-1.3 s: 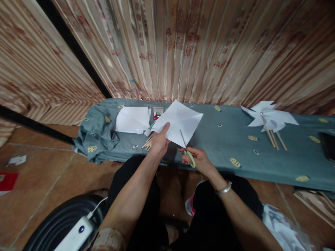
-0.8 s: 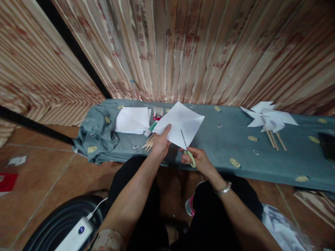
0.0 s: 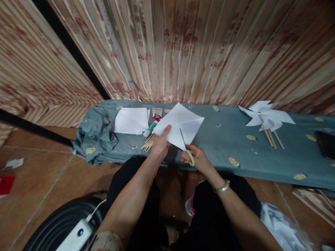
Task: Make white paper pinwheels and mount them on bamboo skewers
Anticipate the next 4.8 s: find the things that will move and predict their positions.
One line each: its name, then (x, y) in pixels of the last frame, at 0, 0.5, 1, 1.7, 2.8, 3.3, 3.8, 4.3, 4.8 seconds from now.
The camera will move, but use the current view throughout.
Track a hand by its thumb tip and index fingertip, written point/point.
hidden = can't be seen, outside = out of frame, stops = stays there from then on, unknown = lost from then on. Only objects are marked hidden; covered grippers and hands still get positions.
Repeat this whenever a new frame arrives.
white paper square with diagonal slits: (178, 125) (179, 125) (178, 125) (186, 146) (183, 130) (162, 119) (165, 118) stops
scissors with light green handles: (187, 150) (187, 150) (186, 151) (223, 142) (206, 134) (182, 163) (180, 160) stops
left hand: (171, 126)/(168, 122) (171, 126)/(169, 122) (171, 125)/(168, 122) (181, 138)/(178, 134) (184, 140)/(179, 134) (166, 128)/(161, 124) (169, 129)/(164, 123) stops
right hand: (179, 156)/(180, 149) (179, 155)/(180, 150) (178, 157)/(179, 151) (209, 150)/(213, 138) (192, 137)/(196, 132) (175, 167)/(175, 164) (172, 164)/(172, 165) stops

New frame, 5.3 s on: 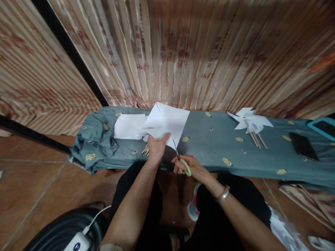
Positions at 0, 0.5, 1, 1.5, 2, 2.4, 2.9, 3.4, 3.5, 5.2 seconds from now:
white paper square with diagonal slits: (166, 123) (166, 123) (165, 123) (165, 124) (168, 128) (170, 127) (173, 129) (174, 130) (174, 130) (184, 148)
left hand: (170, 133)/(165, 128) (170, 133)/(165, 129) (169, 133)/(164, 128) (168, 133)/(163, 129) (170, 138)/(166, 132) (172, 139)/(167, 133) (173, 141)/(168, 137) (174, 141)/(170, 135) (174, 141)/(170, 135) (179, 156)/(176, 148)

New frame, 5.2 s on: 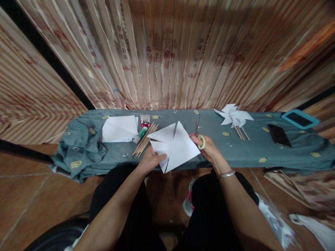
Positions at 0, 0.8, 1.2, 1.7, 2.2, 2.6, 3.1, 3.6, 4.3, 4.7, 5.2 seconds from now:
white paper square with diagonal slits: (173, 146) (164, 134) (154, 129) (160, 130) (152, 126) (149, 126) (154, 127) stops
scissors with light green handles: hidden (188, 136) (180, 146) (175, 154) (177, 157) (172, 161) (172, 160) stops
left hand: (168, 155)/(165, 147) (162, 136)/(162, 128) (145, 132)/(148, 127) (150, 132)/(153, 126) (141, 129)/(143, 124) (139, 129)/(141, 124) (142, 130)/(144, 125) stops

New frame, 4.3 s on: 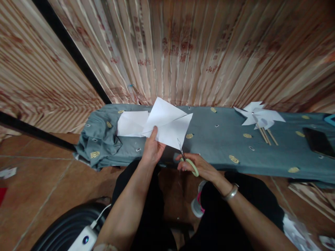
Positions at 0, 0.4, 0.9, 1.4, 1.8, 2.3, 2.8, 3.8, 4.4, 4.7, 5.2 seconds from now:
white paper square with diagonal slits: (167, 123) (167, 123) (166, 123) (169, 124) (169, 124) (171, 126) (173, 128) (174, 128) stops
left hand: (157, 126)/(158, 121) (156, 127)/(157, 121) (155, 127)/(157, 121) (157, 127)/(159, 121) (158, 127)/(159, 121) (160, 128)/(161, 122) (162, 129)/(163, 123) stops

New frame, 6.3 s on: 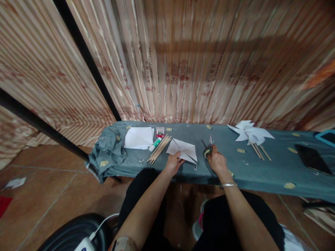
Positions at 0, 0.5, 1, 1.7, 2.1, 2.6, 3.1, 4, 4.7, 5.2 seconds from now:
scissors with light green handles: (209, 148) (203, 151) (209, 153) stops
green and white glue stick: (157, 143) (157, 143) (157, 143) (159, 142) (158, 141) (182, 145) (194, 142) (195, 145) (192, 145) (189, 147)
white glue stick cap: (151, 148) (151, 148) (151, 148) hidden hidden hidden (186, 144) (171, 151) (165, 151) (165, 151)
left hand: (181, 152)/(180, 149) (186, 160)/(187, 160) (179, 163)/(182, 168) (160, 139)/(163, 139) (157, 144)/(157, 142) (182, 149)/(184, 144) (187, 149)/(186, 145) (169, 154)/(173, 149) (187, 165)/(189, 156) (188, 166)/(189, 156)
right hand: (210, 155)/(214, 146) (208, 151)/(207, 148) (189, 143)/(187, 141) (192, 143)/(189, 142) (192, 143)/(190, 142) (184, 144)/(182, 143) (196, 141)/(194, 140) (193, 144)/(194, 147) (190, 146)/(191, 146) (185, 151)/(187, 150)

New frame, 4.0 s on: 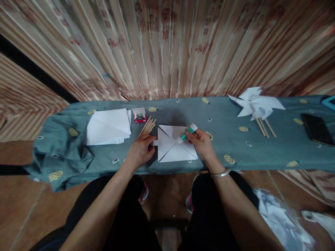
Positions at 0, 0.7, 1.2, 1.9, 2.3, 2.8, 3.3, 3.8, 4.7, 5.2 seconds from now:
green and white glue stick: (188, 132) (184, 133) (180, 135) (180, 136) (178, 137) (177, 135) (177, 134) (178, 135) stops
white glue stick cap: (155, 143) (147, 143) stops
left hand: (152, 147)/(158, 138) (178, 158)/(179, 146) stops
right hand: (185, 132)/(185, 134) (181, 135)/(182, 134) (174, 141)/(177, 138) (174, 143)/(176, 142) (174, 144)/(175, 142) (172, 142)/(175, 142) (172, 141)/(177, 141) (174, 141)/(177, 141) (173, 143)/(176, 143) (172, 145)/(175, 143)

